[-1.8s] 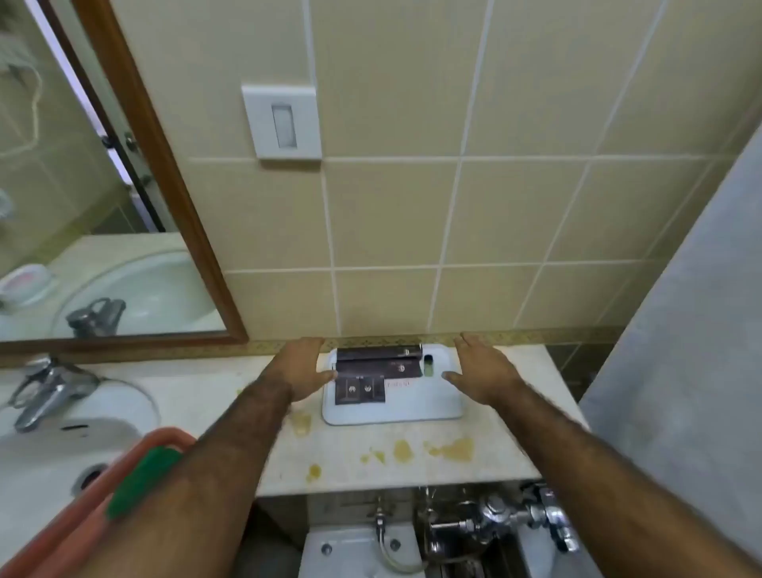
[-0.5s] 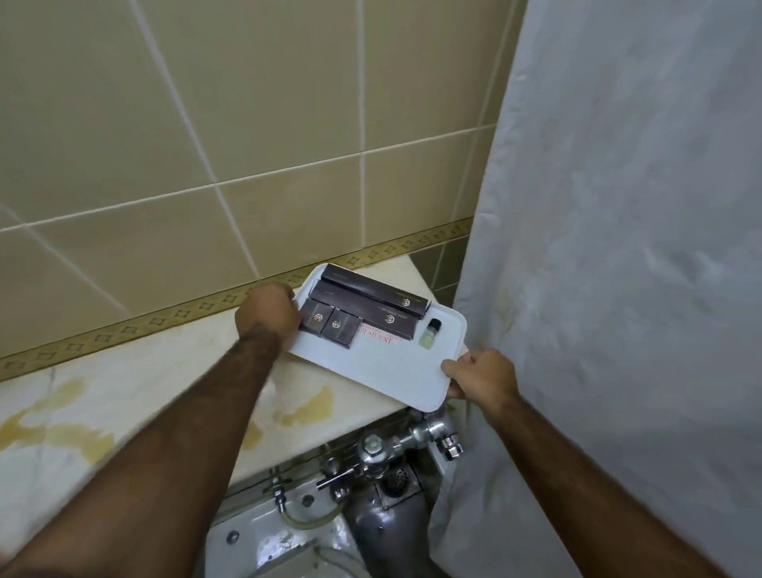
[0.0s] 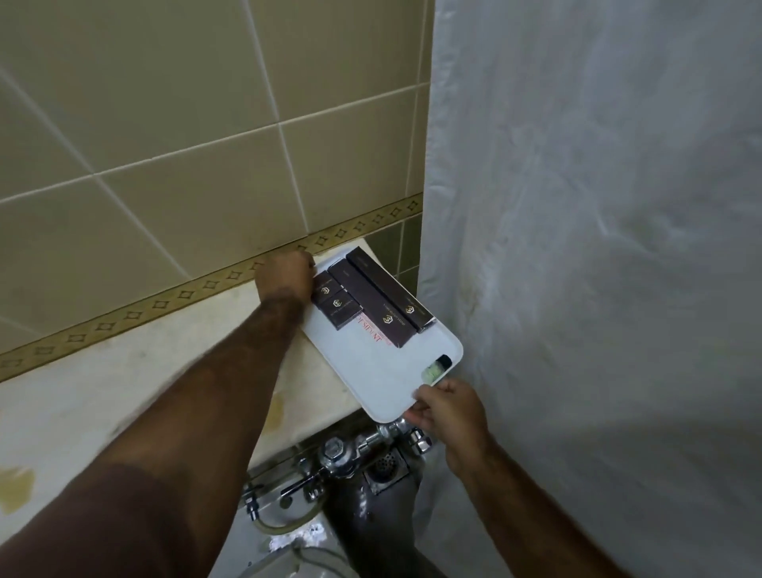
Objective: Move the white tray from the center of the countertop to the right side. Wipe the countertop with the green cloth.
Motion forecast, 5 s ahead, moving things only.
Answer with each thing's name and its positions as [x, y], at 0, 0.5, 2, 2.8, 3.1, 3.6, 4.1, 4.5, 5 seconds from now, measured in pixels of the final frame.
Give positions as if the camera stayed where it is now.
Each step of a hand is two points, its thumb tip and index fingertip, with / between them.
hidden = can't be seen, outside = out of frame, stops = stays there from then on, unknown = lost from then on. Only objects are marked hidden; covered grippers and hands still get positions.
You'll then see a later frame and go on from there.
white tray with toiletries: [379, 330] [367, 317] [379, 304] stops
green cloth: outside outside outside [90, 491] [30, 499] [137, 458] [181, 425] [77, 481] [295, 394]
left hand: [306, 271]/[306, 270] [285, 278]/[277, 283] outside [33, 515]/outside outside [67, 474]/[33, 444] [124, 440]/[92, 410] [30, 481]/outside [183, 417]/[194, 387]
right hand: [416, 398]/[421, 400] [396, 358]/[413, 393] outside [84, 407]/[111, 370] [114, 388]/[130, 339] [119, 385]/[130, 338] [130, 374]/[133, 337] [136, 373]/[137, 340] [186, 356]/[196, 360]

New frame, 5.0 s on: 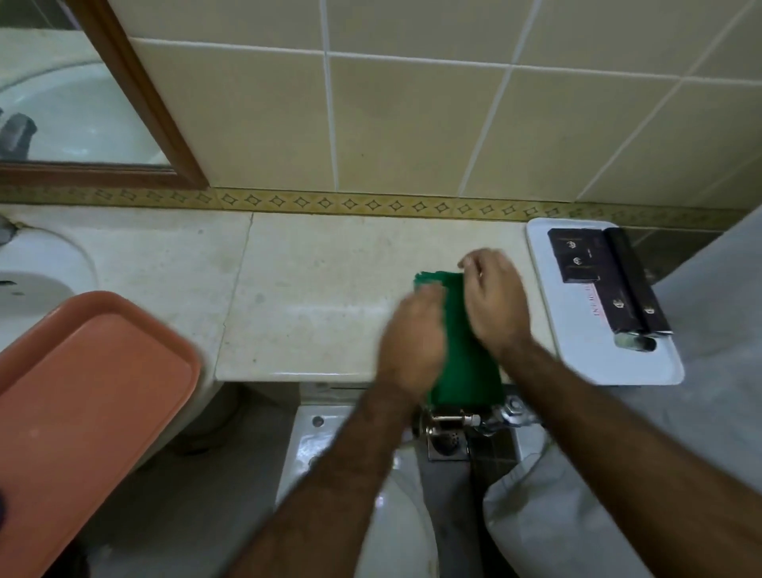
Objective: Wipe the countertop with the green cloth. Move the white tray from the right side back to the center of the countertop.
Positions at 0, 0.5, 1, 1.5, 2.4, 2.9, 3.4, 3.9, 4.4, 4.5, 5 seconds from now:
green cloth: [458, 340] [490, 321] [482, 308] [484, 325] [416, 283] [391, 315] [269, 273] [243, 282] [193, 286] stops
left hand: [435, 311]/[441, 290] [360, 302]/[335, 272] [360, 302]/[333, 270] [360, 302]/[333, 270] [356, 295]/[335, 266] [355, 280]/[338, 275] [199, 243]/[188, 235] [163, 264]/[138, 245] [368, 184]/[322, 116] [440, 178]/[397, 110] [570, 221]/[559, 191]
right hand: [469, 261]/[461, 269] [462, 298]/[497, 272] [451, 284]/[487, 261] [458, 301]/[489, 274] [374, 272]/[391, 238] [441, 329]/[453, 337] [311, 274]/[319, 273] [255, 277]/[277, 260] [455, 207]/[508, 155] [529, 207]/[589, 157] [651, 369]/[732, 343]

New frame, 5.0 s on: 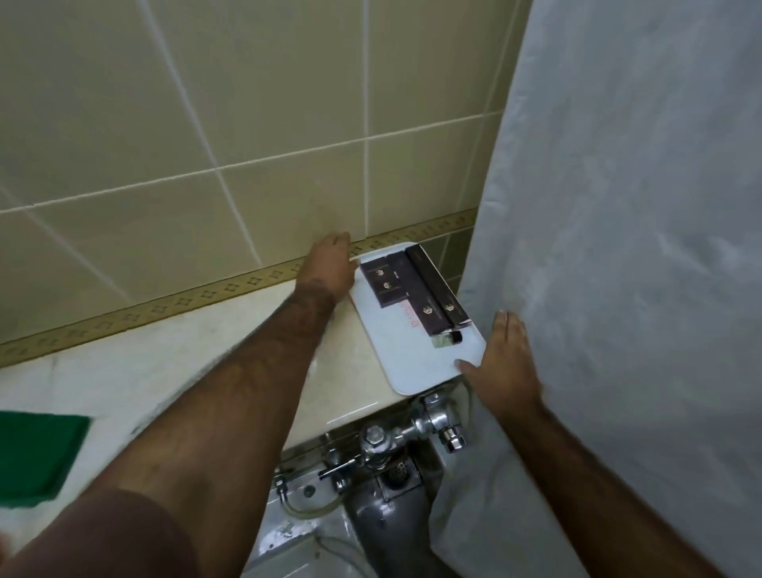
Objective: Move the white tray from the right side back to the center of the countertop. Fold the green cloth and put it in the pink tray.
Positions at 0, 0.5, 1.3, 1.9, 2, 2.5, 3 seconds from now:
white tray with toiletries: [417, 319] [414, 322] [264, 372] [231, 342] stops
green cloth: [38, 456] [38, 456] [38, 456] [38, 456] [38, 456] [75, 432] [39, 410]
left hand: [356, 260]/[342, 236] [338, 281]/[335, 271] [156, 447]/[151, 446] [130, 408]/[123, 411] [133, 408]/[126, 413] outside outside
right hand: [456, 360]/[503, 315] [447, 381]/[451, 394] [356, 360]/[358, 361] [316, 321]/[322, 311] [317, 323]/[323, 315] [19, 430]/[62, 408] outside

